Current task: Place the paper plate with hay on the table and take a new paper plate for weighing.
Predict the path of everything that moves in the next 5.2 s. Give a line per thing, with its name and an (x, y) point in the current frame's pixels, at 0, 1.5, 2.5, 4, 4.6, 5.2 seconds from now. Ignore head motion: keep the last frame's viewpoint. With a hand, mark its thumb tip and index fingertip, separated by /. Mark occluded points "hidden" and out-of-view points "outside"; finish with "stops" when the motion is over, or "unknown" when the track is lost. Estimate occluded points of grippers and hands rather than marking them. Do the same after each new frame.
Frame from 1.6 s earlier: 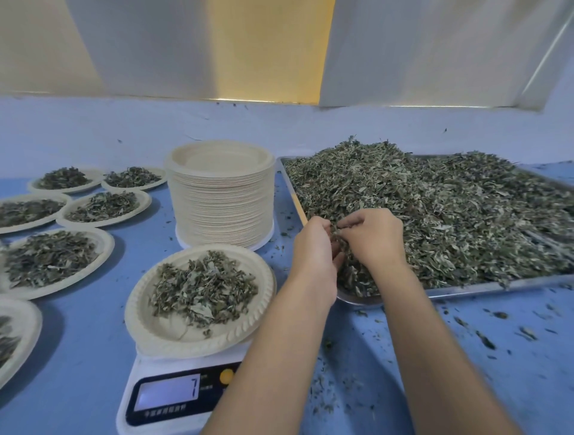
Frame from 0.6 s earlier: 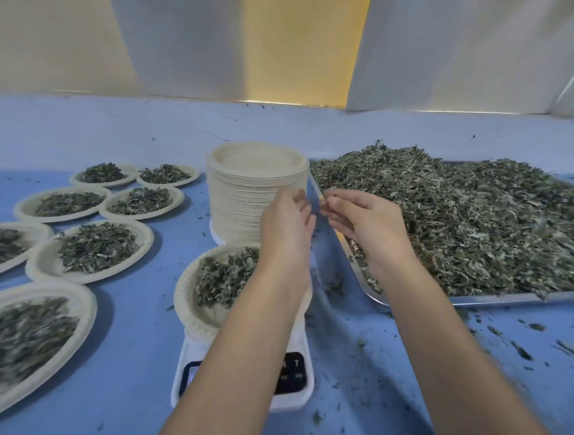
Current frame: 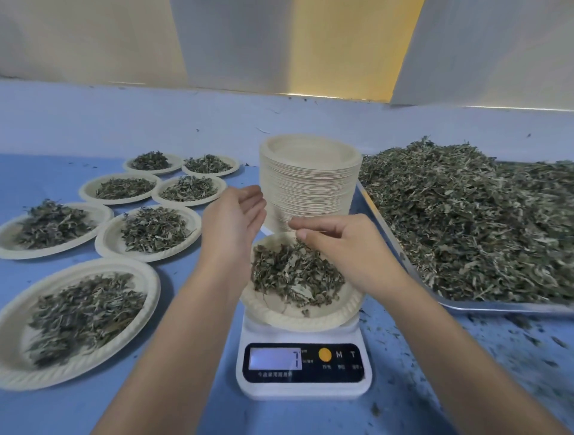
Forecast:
paper plate with hay: (300, 280) (157, 232) outside outside stops
paper plate: (310, 152) (310, 152) (310, 152) (311, 145) (311, 144) (306, 171)
left hand: (241, 195)/(260, 187) (114, 213)/(119, 189) outside (240, 171)/(261, 160) (247, 170)/(265, 162) (240, 176)/(236, 147)
right hand: (297, 230)/(287, 221) (229, 217)/(224, 216) (14, 252)/(29, 268) (289, 155)/(287, 162) (298, 157)/(287, 160) (353, 140)/(366, 109)

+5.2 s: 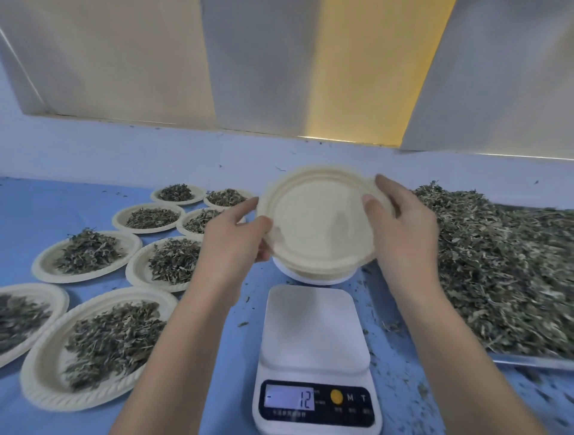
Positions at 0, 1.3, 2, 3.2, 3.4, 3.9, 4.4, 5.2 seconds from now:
paper plate: (323, 219) (312, 319) stops
small handful of hay: hidden hidden hidden hidden hidden hidden (420, 223) (310, 316)
left hand: (265, 221)/(263, 195) (286, 245)/(289, 250) (412, 245)/(432, 256) (396, 240)/(416, 248) (396, 240)/(414, 247) (389, 239)/(408, 246) (356, 222)/(373, 226) (275, 212)/(291, 216)
right hand: (366, 196)/(378, 169) (386, 261)/(377, 256) (432, 311)/(409, 275) (393, 269)/(391, 265) (396, 268)/(392, 257) (411, 271)/(403, 268) (408, 210)/(402, 223) (285, 265)/(288, 286)

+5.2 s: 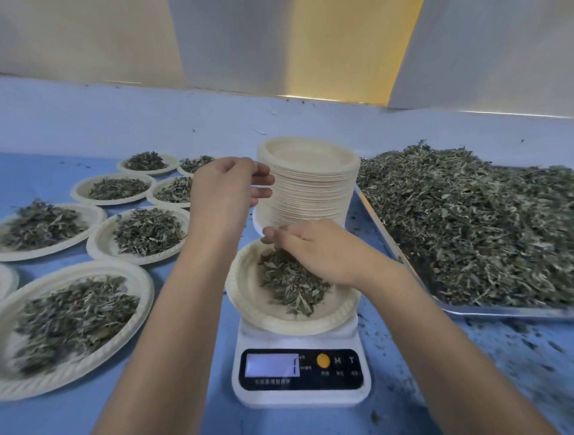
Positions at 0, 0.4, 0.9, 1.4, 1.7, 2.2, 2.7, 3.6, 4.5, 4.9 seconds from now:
small handful of hay: (292, 280) (304, 283) stops
large handful of hay: hidden hidden hidden hidden hidden hidden (406, 230) (419, 209) (291, 202) (294, 210)
left hand: (249, 167)/(267, 169) (258, 169)/(278, 174) (369, 181)/(392, 186) (402, 186)/(427, 194) (394, 191)/(416, 197) (374, 185)/(395, 190) (346, 176)/(367, 179) (401, 192)/(412, 204) (284, 188)/(301, 176) (273, 160)/(302, 180)
right hand: (264, 227)/(269, 251) (288, 233)/(273, 227) (397, 200)/(390, 179) (441, 221)/(437, 196) (429, 220)/(411, 209) (411, 239)/(397, 224) (423, 234)/(401, 218) (429, 207)/(425, 188) (299, 204)/(280, 180) (303, 218)/(282, 190)

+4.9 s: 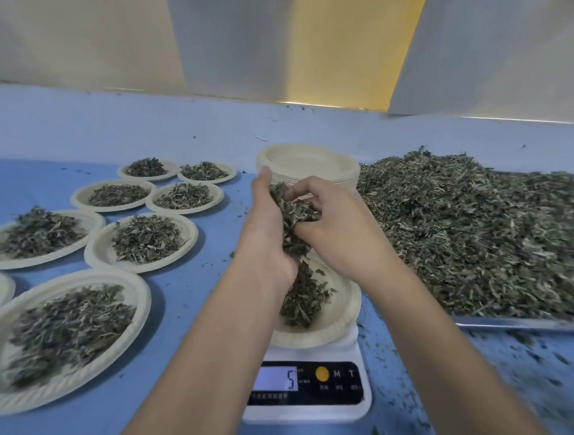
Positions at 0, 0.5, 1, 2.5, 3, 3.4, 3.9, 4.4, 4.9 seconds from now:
large handful of hay: (293, 218) (287, 222) (255, 212) (259, 217) (256, 218) (258, 223) (287, 221) (284, 221) (254, 213)
left hand: (272, 168)/(301, 188) (266, 190)/(281, 194) (235, 180)/(252, 187) (246, 184)/(259, 190) (242, 188)/(257, 195) (255, 199)/(259, 194) (292, 169)/(313, 192) (284, 184)/(293, 186) (245, 177)/(256, 185)
right hand: (302, 227)/(280, 199) (292, 225)/(283, 207) (300, 234)/(308, 225) (289, 201)/(313, 227) (287, 254)/(277, 240) (298, 203)/(293, 192) (288, 211)/(289, 196) (291, 213)/(281, 197) (301, 227)/(299, 216)

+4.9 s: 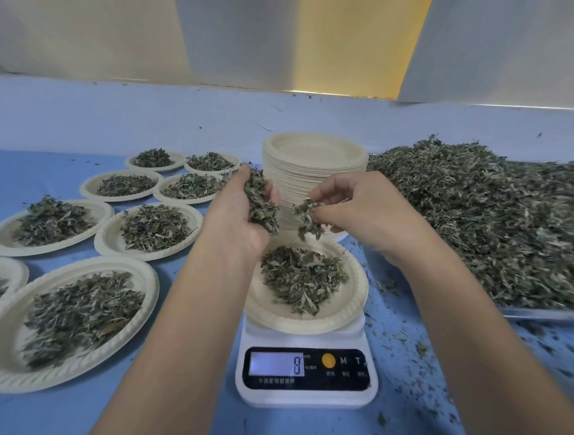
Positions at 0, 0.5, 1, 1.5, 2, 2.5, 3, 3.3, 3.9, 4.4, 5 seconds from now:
paper plate: (303, 283) (303, 283) (303, 283) (303, 283) (303, 283) (303, 283) (303, 283) (303, 283) (303, 283) (300, 281) (236, 243)
large handful of hay: (260, 201) (268, 203) (270, 204) (345, 183) (452, 237) hidden hidden hidden hidden hidden hidden
left hand: (252, 165)/(263, 173) (263, 167)/(273, 175) (266, 172)/(275, 178) (343, 153)/(351, 156) (471, 199)/(437, 210) (435, 177)/(433, 194) (426, 180)/(452, 197) (419, 189)/(440, 207) (371, 171)/(400, 166) (237, 227)/(251, 220) (195, 213)/(204, 193)
right hand: (308, 215)/(306, 204) (312, 204)/(300, 196) (302, 206)/(292, 204) (350, 160)/(334, 162) (473, 203)/(454, 199) (454, 212)/(445, 193) (438, 200)/(427, 185) (428, 209)/(414, 205) (402, 208)/(393, 194) (352, 228)/(335, 217) (293, 199)/(279, 183)

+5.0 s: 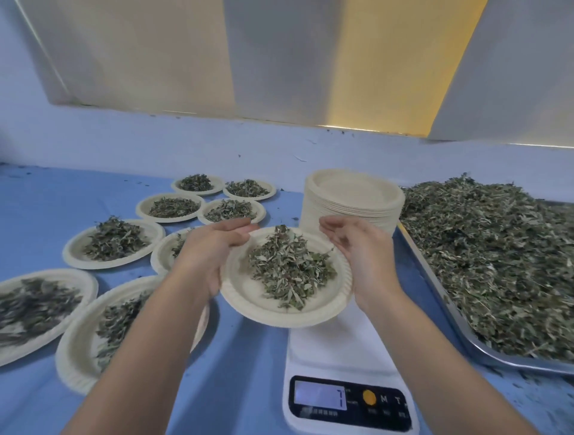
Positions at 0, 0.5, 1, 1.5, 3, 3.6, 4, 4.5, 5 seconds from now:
paper plate: (286, 275) (184, 202) (158, 181) (130, 177) (140, 163) (150, 176) stops
paper plate: (354, 189) (354, 189) (354, 189) (354, 189) (354, 189) (354, 189) (356, 183) (356, 181) (335, 177)
left hand: (245, 242)/(253, 225) (139, 196)/(136, 182) (130, 191)/(123, 196) (121, 184)/(115, 184) (155, 171)/(156, 166) (273, 160)/(286, 153) (296, 200)/(311, 192) (307, 202)/(323, 193) (290, 182)/(299, 195)
right hand: (335, 235)/(324, 220) (217, 210)/(217, 214) (192, 187)/(197, 190) (197, 174)/(191, 174) (193, 161)/(185, 153) (304, 160)/(296, 162) (329, 193)/(329, 201) (345, 199)/(326, 187) (321, 207)/(318, 188)

